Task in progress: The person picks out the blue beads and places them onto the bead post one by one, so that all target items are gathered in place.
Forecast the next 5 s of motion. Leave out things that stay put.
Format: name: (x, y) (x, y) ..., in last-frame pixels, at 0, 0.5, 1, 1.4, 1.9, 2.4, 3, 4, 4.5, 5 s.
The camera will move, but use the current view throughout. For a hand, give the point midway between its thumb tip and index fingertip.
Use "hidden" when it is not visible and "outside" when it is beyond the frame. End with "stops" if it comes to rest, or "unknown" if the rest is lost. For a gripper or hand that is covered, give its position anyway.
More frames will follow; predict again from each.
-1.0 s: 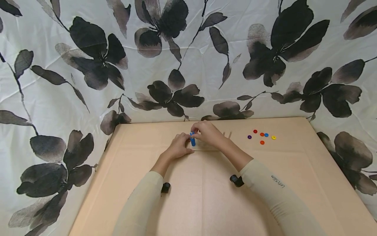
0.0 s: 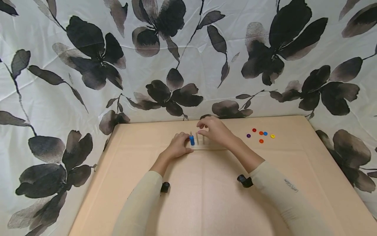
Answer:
blue bead: (265, 133) (265, 133) (265, 133) (265, 133) (265, 133) (266, 133) (266, 132) (245, 122) (224, 118) (206, 123)
right hand: (197, 130) (218, 128) (245, 127) (260, 127) (264, 131) (265, 133) (265, 133) (244, 123) (223, 120) (204, 124)

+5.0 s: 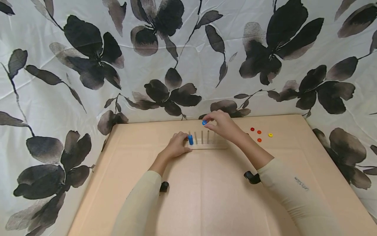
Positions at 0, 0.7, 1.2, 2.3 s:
blue bead: (204, 123) (195, 129) (192, 129) (189, 135)
right hand: (203, 124) (194, 130) (191, 130) (191, 132)

